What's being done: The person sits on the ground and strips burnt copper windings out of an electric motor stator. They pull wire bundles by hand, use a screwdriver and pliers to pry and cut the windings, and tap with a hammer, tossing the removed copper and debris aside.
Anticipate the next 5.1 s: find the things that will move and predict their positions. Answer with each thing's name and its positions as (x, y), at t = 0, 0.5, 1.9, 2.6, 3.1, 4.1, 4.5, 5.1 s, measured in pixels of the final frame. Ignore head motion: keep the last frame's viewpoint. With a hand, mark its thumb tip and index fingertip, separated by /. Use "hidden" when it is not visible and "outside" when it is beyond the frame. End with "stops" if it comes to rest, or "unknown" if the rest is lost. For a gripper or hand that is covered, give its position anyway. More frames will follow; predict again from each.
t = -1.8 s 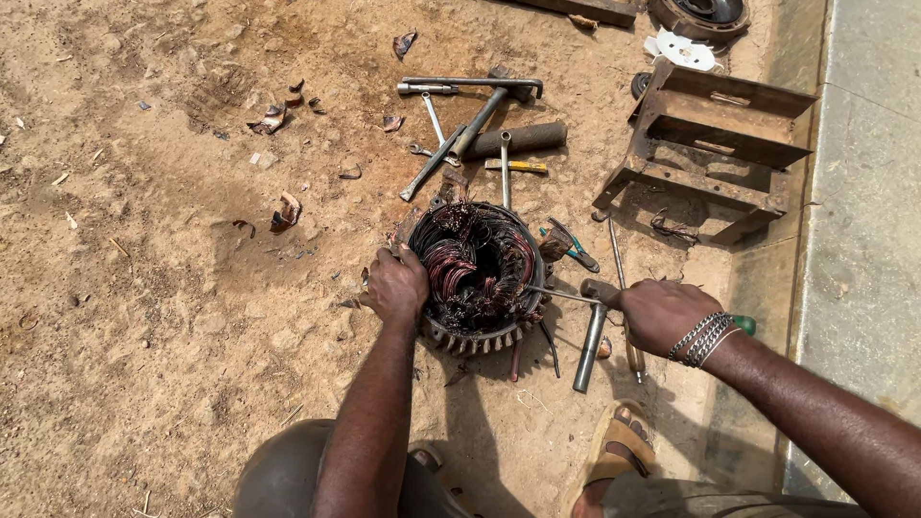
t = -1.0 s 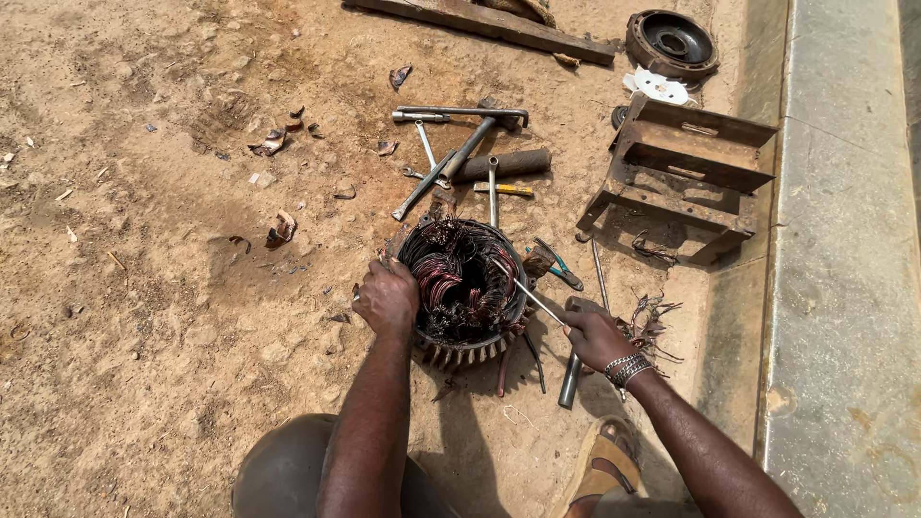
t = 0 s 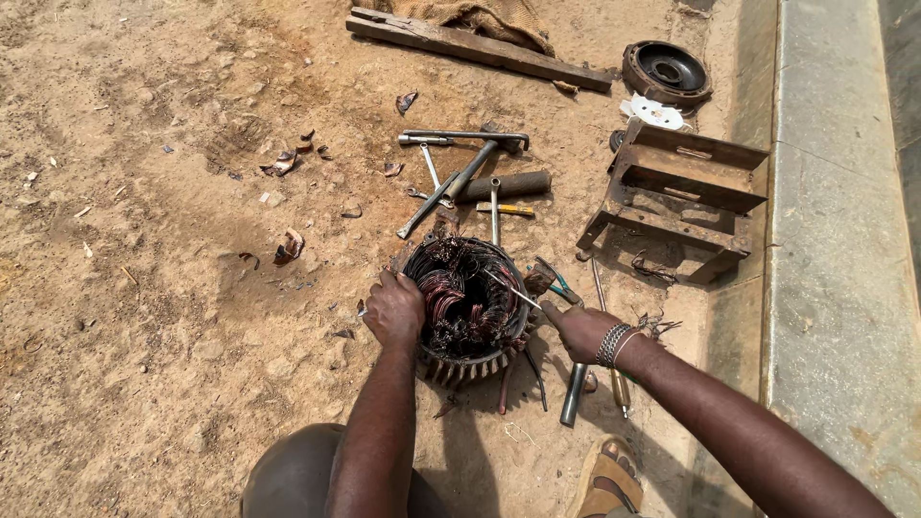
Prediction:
green-handled screwdriver: (550, 311) (559, 288) (573, 321) (576, 304) (616, 319) stops
teal-handled cutting pliers: (557, 283) (557, 283) (557, 283) (557, 283) (557, 283) (557, 283) (544, 270) (541, 266)
finned motor stator with copper windings: (463, 308) (468, 307) (469, 309) (464, 308) (461, 313) (476, 325) (477, 328) (480, 317)
left hand: (402, 271)/(388, 278) (404, 273)/(388, 275) (409, 279)/(391, 280) (402, 276)/(379, 271) (390, 294)/(371, 308) (410, 273)/(397, 286) (410, 285)/(398, 297) (419, 270)/(407, 284)
right hand: (571, 333)/(550, 306) (574, 302)/(556, 289) (595, 318)/(573, 308) (584, 347)/(566, 343) (549, 268)/(543, 265) (572, 298)/(576, 283) (555, 294)/(549, 283) (549, 273)/(549, 249)

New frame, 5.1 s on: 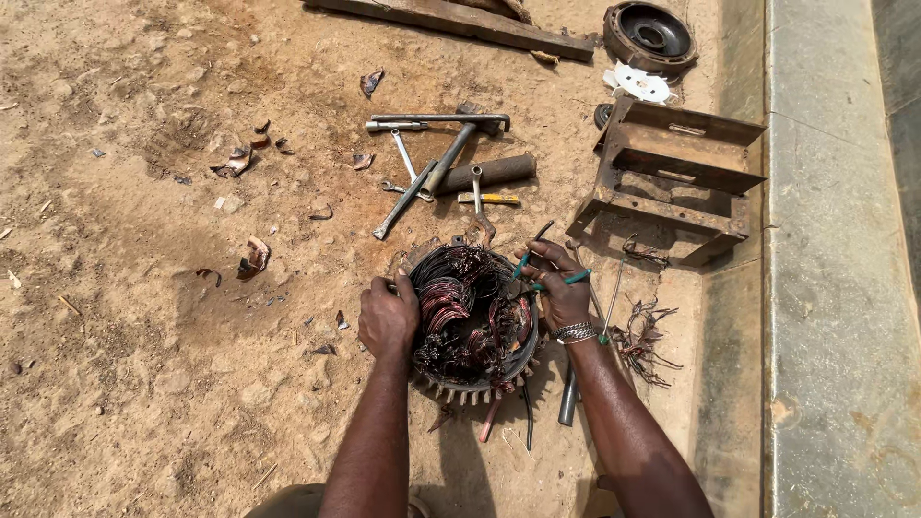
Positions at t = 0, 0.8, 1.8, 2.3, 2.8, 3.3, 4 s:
teal-handled cutting pliers: (535, 270) (531, 277) (815, 333) (579, 311) (556, 324) (537, 335) (580, 348)
left hand: (400, 273)/(387, 287) (401, 274)/(384, 285) (522, 325)/(513, 316) (517, 394)/(515, 375) unknown
right hand: (539, 268)/(539, 243) (583, 230)/(558, 249) (721, 308)/(713, 263) (539, 304)/(531, 280) (475, 301)/(470, 285) (505, 324)/(491, 308) (539, 337)/(552, 316)

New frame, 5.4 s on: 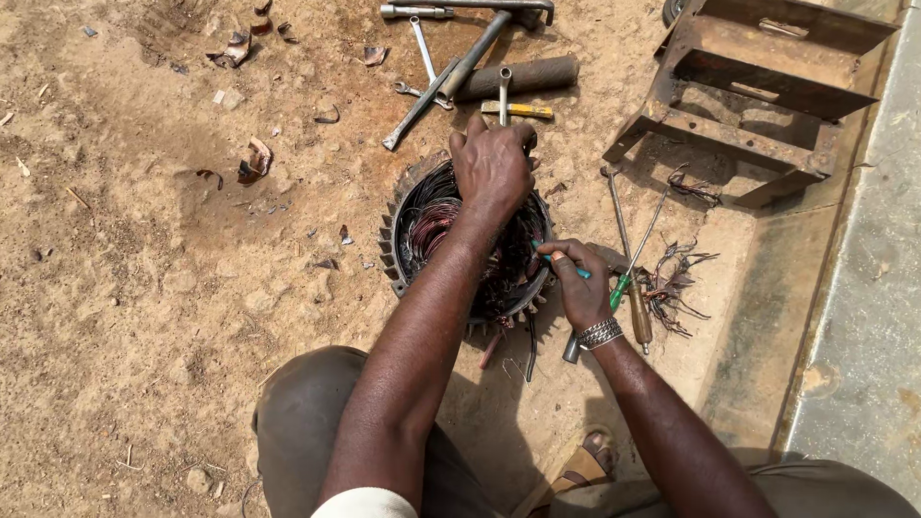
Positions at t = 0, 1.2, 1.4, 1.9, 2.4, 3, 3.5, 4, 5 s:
teal-handled cutting pliers: (558, 263) (551, 249) (580, 238) (693, 195) (814, 314) (650, 282) (585, 226) (540, 224) (544, 227)
left hand: (526, 163)/(526, 145) (559, 261)/(526, 159) (551, 242)/(535, 167) (515, 210)/(508, 193) (500, 194)/(490, 145) (491, 205)/(484, 207) (483, 259)/(489, 235) (499, 256)/(484, 212) (487, 257)/(480, 215)
right hand: (557, 253)/(542, 250) (539, 183)/(516, 170) (540, 175)/(513, 170) (706, 131)/(710, 149) (780, 231)/(792, 251) (656, 222)/(655, 225) (591, 186)/(607, 175) (560, 211)/(564, 167) (535, 213)/(535, 174)

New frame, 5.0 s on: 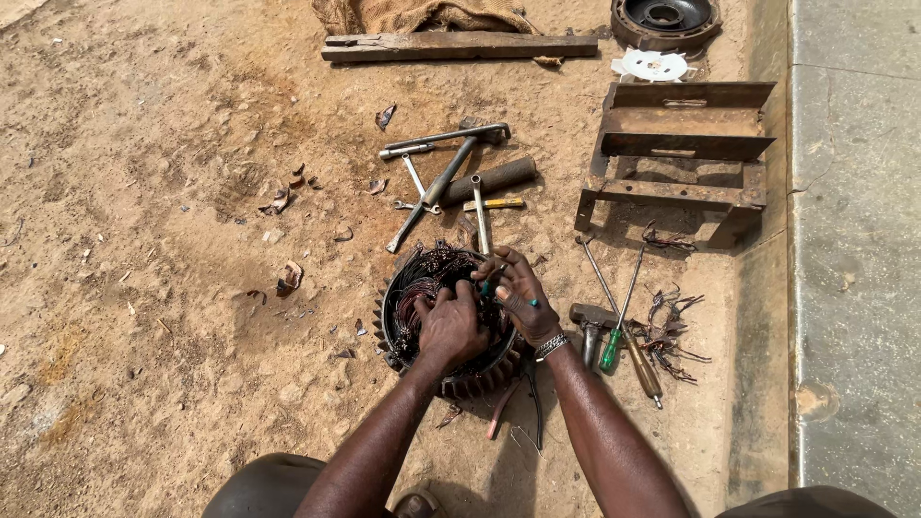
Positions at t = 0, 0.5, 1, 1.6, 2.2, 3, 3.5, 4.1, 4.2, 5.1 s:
green-handled screwdriver: (623, 314) (623, 314) (623, 314) (623, 314) (623, 314) (599, 276) (555, 364) (586, 362) (571, 354) (561, 351)
teal-handled cutting pliers: (497, 292) (565, 300) (624, 291) (607, 345) (595, 382) stops
left hand: (480, 332)/(468, 296) (501, 319)/(483, 298) (510, 420)/(476, 388) (451, 312)/(424, 276) (437, 298)/(389, 291) (446, 283)/(400, 280) (451, 276)/(405, 272) stops
right hand: (492, 283)/(488, 252) (641, 230)/(583, 243) (643, 218)/(629, 238) (590, 338)/(594, 302) (618, 332)/(633, 334) (624, 262)/(625, 248) (644, 380)/(613, 348) (644, 389)/(617, 353) (639, 388)/(614, 352) (614, 397)/(582, 360)

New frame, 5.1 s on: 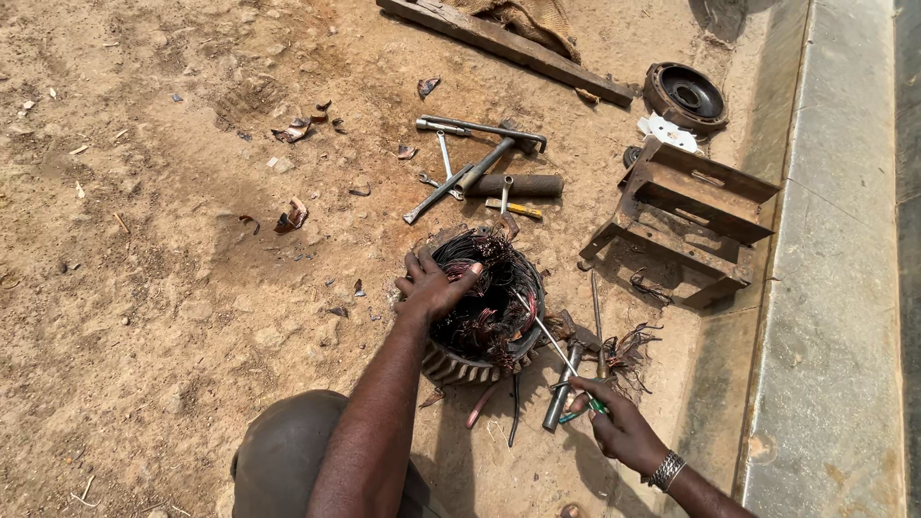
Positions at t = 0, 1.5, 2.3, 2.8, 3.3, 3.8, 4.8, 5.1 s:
green-handled screwdriver: (567, 363) (487, 353) (499, 281) (499, 281) (522, 281) (489, 327) hidden hidden
teal-handled cutting pliers: (577, 407) (577, 407) (577, 407) (577, 407) (658, 293) (581, 289) (564, 297) (556, 301)
left hand: (479, 268)/(417, 249) (470, 261)/(422, 252) (435, 239)/(410, 243) (424, 184)/(438, 189) (534, 276)/(539, 252) (505, 349)/(500, 328) (523, 245)/(523, 226) (505, 238)/(510, 227)
right hand: (594, 414)/(572, 375) (474, 354)/(492, 369) (568, 243)/(561, 217) (582, 410)/(576, 378) (617, 298)/(641, 284) (558, 286)/(553, 280) (546, 296)/(534, 306) (545, 289)/(531, 309)

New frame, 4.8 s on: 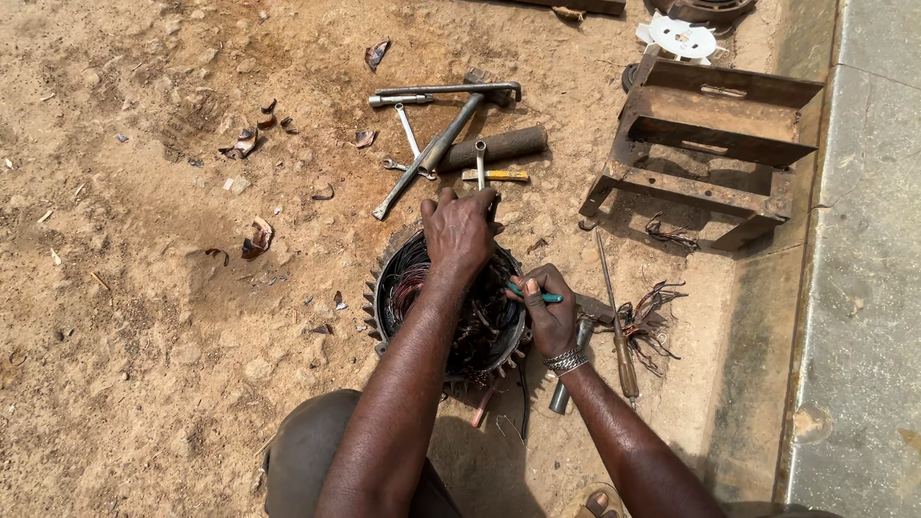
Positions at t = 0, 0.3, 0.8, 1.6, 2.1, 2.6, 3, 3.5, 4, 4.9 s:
green-handled screwdriver: hidden hidden hidden (417, 337) (417, 337) (417, 337) (417, 337) (417, 337) (417, 337) (439, 294)
teal-handled cutting pliers: (530, 294) (524, 298) (515, 260) (510, 296) (515, 287) (521, 279) (526, 271) (555, 299) (542, 300) (540, 303)
finned motor stator with copper windings: (448, 305) (446, 303) (450, 307) (450, 307) (450, 307) (450, 307) (450, 307) (430, 299) (444, 303) (447, 314)
left hand: (498, 223)/(494, 200) (481, 215)/(486, 201) (522, 269)/(466, 211) (524, 310)/(471, 211) (535, 309)/(480, 217) (554, 309)/(510, 210) (529, 288)/(502, 235) (453, 285)/(445, 255) (489, 378)/(468, 373) (398, 272)/(392, 255)
right hand: (531, 278)/(523, 289) (531, 267)/(522, 291) (489, 247)/(492, 215) (474, 262)/(469, 214) (481, 266)/(482, 216) (513, 246)/(509, 219) (543, 228)/(549, 239) (525, 260)/(537, 256) (521, 267)/(537, 254) (442, 282)/(443, 274)

